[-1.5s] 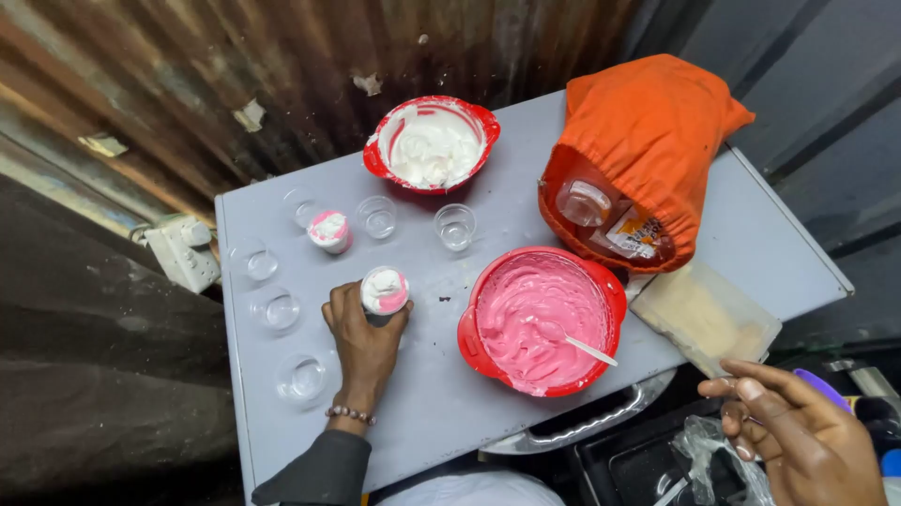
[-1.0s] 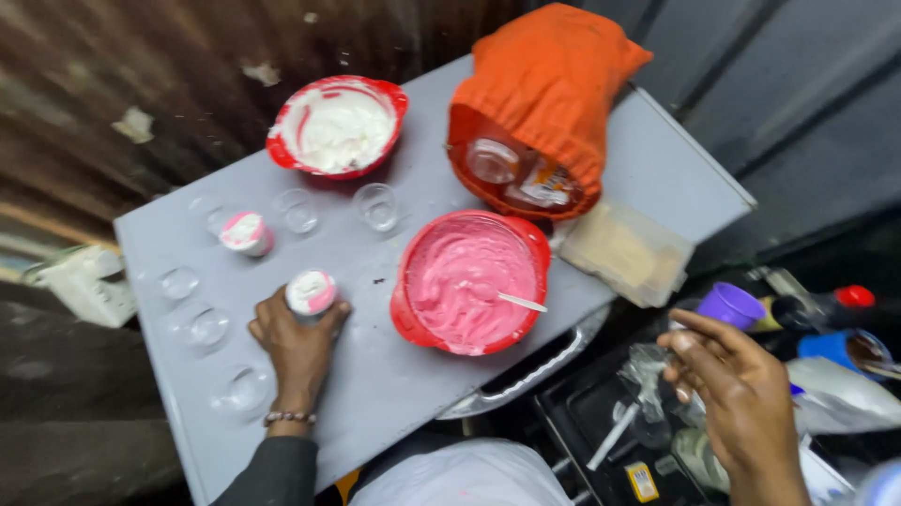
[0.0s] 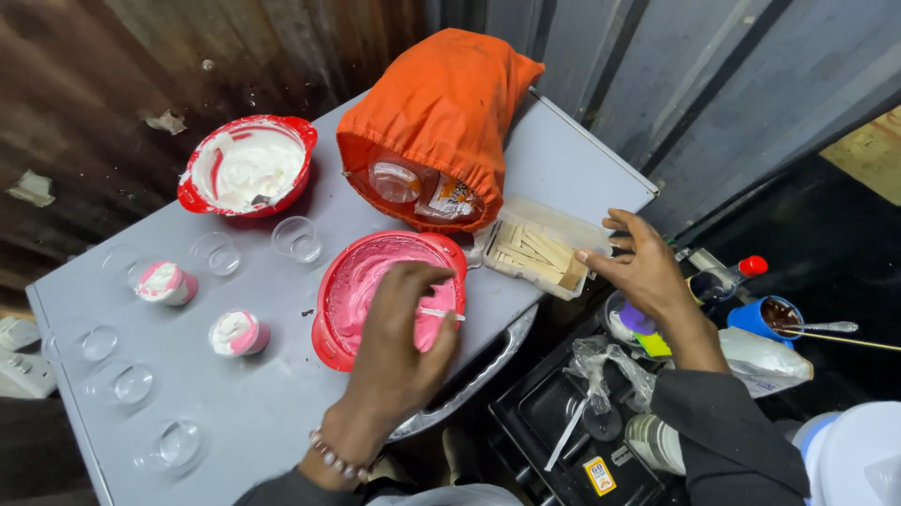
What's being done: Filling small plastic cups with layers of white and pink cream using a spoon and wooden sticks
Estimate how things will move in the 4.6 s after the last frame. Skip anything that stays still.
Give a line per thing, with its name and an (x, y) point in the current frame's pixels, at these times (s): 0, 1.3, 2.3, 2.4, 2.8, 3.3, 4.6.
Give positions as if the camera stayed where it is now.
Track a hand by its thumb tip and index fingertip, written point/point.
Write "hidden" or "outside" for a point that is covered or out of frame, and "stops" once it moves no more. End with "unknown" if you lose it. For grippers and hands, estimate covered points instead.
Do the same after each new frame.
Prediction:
plastic cup full of pink and white cream: (238, 335) (238, 335) (246, 353) (244, 359) stops
flat wooden stick: hidden hidden (267, 373) (271, 362) (268, 351) (256, 356) (267, 356)
left hand: (452, 312)/(452, 277) (471, 278)/(468, 278) (278, 363)/(214, 340) (266, 368)/(210, 345) (249, 372)/(211, 344) (251, 376)/(211, 346) (258, 380)/(208, 341)
right hand: (581, 254)/(610, 212) (537, 278)/(538, 241) (277, 408)/(281, 402) (284, 393)/(287, 382) (284, 373)/(278, 374) (275, 378)/(274, 381) (285, 377)/(284, 378)

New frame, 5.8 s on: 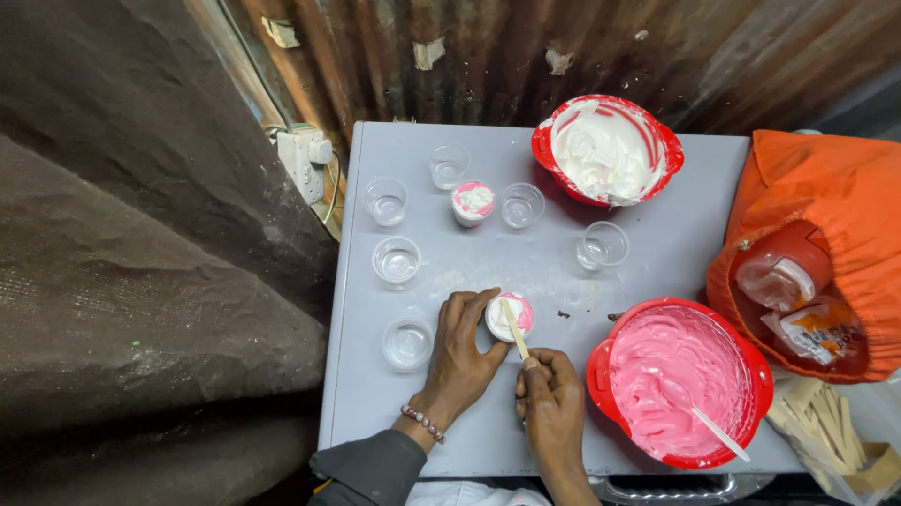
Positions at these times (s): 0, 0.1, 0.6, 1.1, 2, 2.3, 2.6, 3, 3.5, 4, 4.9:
plastic cup full of pink and white cream: (508, 316) (509, 317) (508, 315) (508, 316) (502, 264) (503, 225) (507, 217) (494, 246) (499, 250) (502, 255) (494, 258)
flat wooden stick: (515, 332) (522, 328) (510, 334) (513, 333) (560, 341) (601, 351) (628, 354) (637, 348) (629, 343) (636, 352) (636, 361)
left hand: (506, 340)/(499, 291) (511, 337)/(498, 291) (502, 342)/(491, 297) (507, 340)/(499, 288) (519, 294)/(498, 230) (500, 254)/(509, 192) (494, 249)/(515, 183) (476, 266)/(511, 225) (506, 272)/(502, 215) (504, 278)/(506, 209) (512, 276)/(492, 231)
right hand: (530, 361)/(522, 364) (534, 361)/(526, 361) (524, 364)/(518, 366) (527, 363)/(520, 364) (569, 386)/(563, 382) (609, 398)/(599, 389) (638, 401)/(623, 395) (649, 395)/(634, 391) (641, 391)/(627, 386) (650, 400)/(632, 392) (648, 410)/(635, 400)

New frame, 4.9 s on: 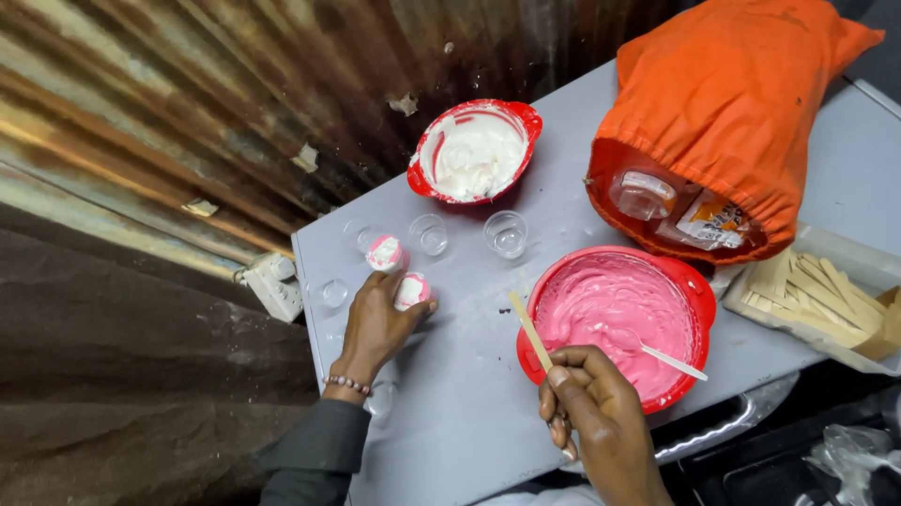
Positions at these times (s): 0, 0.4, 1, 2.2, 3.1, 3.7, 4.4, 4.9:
small clear plastic cup: (380, 401) (380, 401) (380, 401) hidden (405, 382) (466, 368) stops
flat wooden stick: (531, 333) (536, 332) (531, 333) (539, 320) (633, 315) (825, 343) (775, 328) (776, 336)
left hand: (432, 302)/(406, 271) (431, 303)/(403, 261) (427, 306)/(402, 264) (425, 301)/(398, 256) (423, 399)/(386, 362) (494, 392)/(441, 340) (484, 392)/(438, 358) (484, 392)/(438, 355)
right hand: (555, 374)/(547, 369) (561, 372)/(552, 369) (557, 373)/(549, 369) (563, 361)/(558, 356) (652, 366)/(652, 358) (842, 393)/(851, 375) (817, 375)/(790, 357) (824, 371)/(788, 351)

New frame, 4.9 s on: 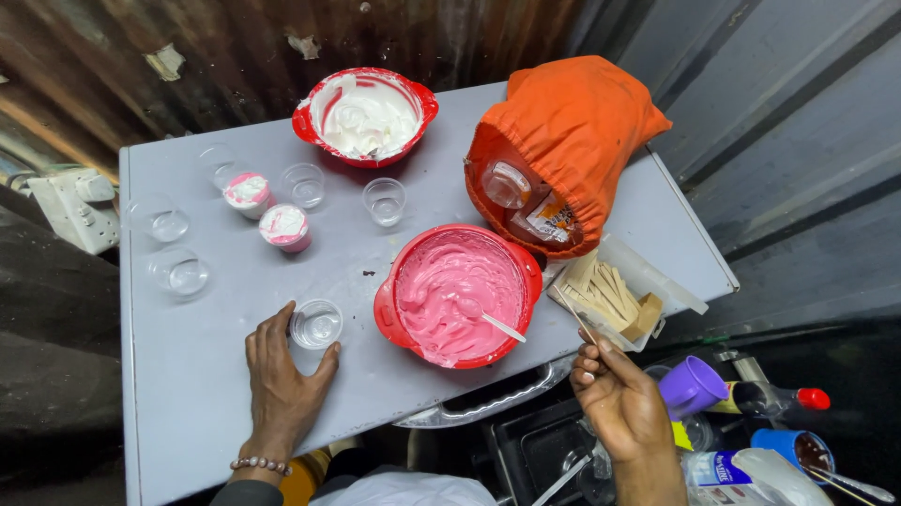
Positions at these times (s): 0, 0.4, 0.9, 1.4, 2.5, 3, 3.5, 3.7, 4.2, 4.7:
small clear plastic cup: (317, 325) (317, 325) (316, 326) (315, 327) (363, 357) (370, 359) (356, 353) (360, 349) (343, 350) (343, 346)
flat wooden stick: (577, 318) (572, 338) (542, 276) (531, 269) stops
translucent plastic spoon: (494, 322) (494, 322) (494, 322) (494, 322) (472, 326) (463, 349) (459, 328) (408, 351) (377, 375) (386, 388)
left hand: (333, 347)/(290, 304) (334, 348)/(290, 305) (332, 350)/(289, 306) (335, 349)/(290, 306) (389, 381)/(354, 326) (395, 384)/(361, 326) (383, 371)/(351, 317) (380, 379)/(364, 311) (366, 372)/(349, 307) (363, 370)/(346, 303)
right hand: (601, 345)/(583, 331) (594, 355)/(585, 360) (553, 304)/(552, 298) (547, 293)/(543, 289) (494, 337)/(481, 326) (489, 355)/(476, 345) (509, 335)/(497, 322) (462, 349)/(448, 333) (436, 398)/(410, 383) (441, 404)/(426, 395)

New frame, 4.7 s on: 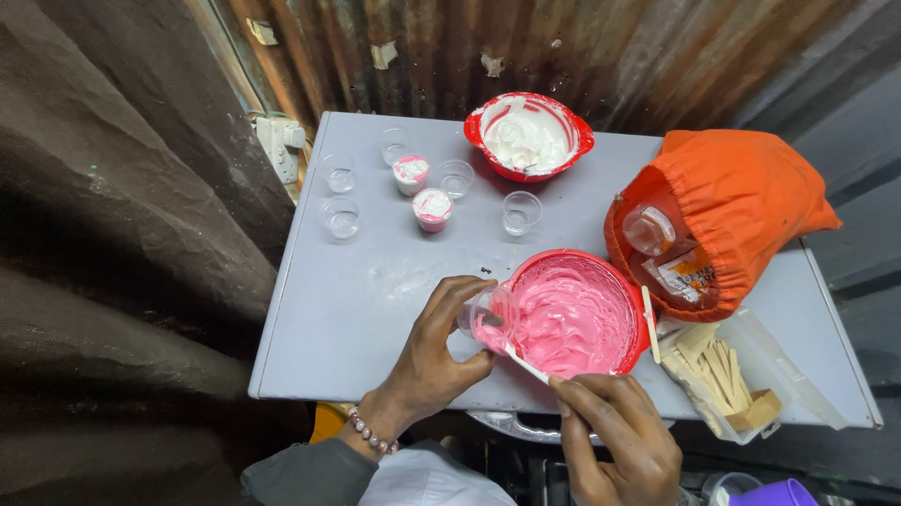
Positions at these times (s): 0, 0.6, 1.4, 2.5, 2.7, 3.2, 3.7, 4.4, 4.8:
small clear plastic cup: (489, 318) (491, 343) (487, 344) (457, 312) (458, 306) (443, 282) (440, 274) (432, 297) (433, 294)
translucent plastic spoon: (524, 364) (566, 347) (533, 357) (615, 337) (616, 347) (615, 354) (620, 360) stops
left hand: (491, 346)/(499, 283) (516, 381)/(511, 311) (480, 378)/(511, 326) (471, 345)/(471, 293) (474, 339)/(463, 286) (455, 312)/(449, 267) (442, 297)/(439, 252) (420, 319)/(433, 267) (422, 313)/(432, 269)
right hand: (566, 397)/(555, 384) (624, 374)/(618, 354) (587, 381)/(568, 365) (662, 359)/(655, 342) (658, 364)/(650, 351) (643, 358)/(637, 348) (553, 186)/(576, 176) (591, 139)/(578, 125) (580, 154)/(567, 154)

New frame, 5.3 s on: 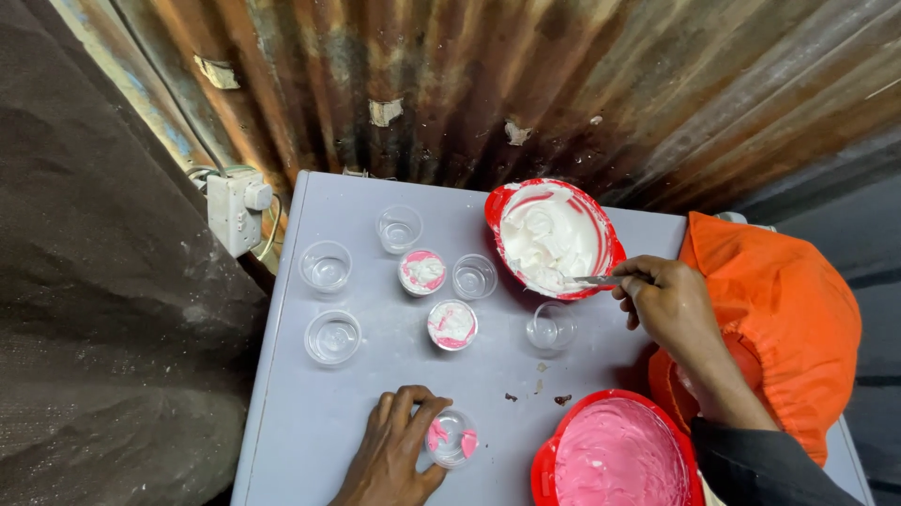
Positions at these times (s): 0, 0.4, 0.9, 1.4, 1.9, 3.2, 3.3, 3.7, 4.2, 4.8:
small clear plastic cup: (452, 437) (452, 437) (452, 438) (451, 436) (461, 423) (437, 419) (434, 417) (441, 428) stops
flat wooden stick: (702, 477) (702, 477) (702, 477) (702, 477) (702, 477) (702, 477) (702, 477) (702, 477) (702, 477) (764, 494)
metal spoon: (591, 280) (586, 285) (577, 284) (591, 327) (518, 435) (522, 441) (517, 449) (494, 492) outside outside
left hand: (441, 461)/(449, 403) (440, 461)/(449, 402) (443, 459)/(449, 404) (455, 461)/(447, 406) (473, 451)/(456, 390) (443, 443)/(423, 396) (446, 448)/(415, 390) outside outside outside
right hand: (635, 284)/(609, 279) (625, 289)/(601, 286) (610, 292)/(595, 283) (640, 374)/(625, 351) (590, 502)/(581, 473) (570, 495)/(564, 462) (566, 503)/(555, 465) outside outside outside

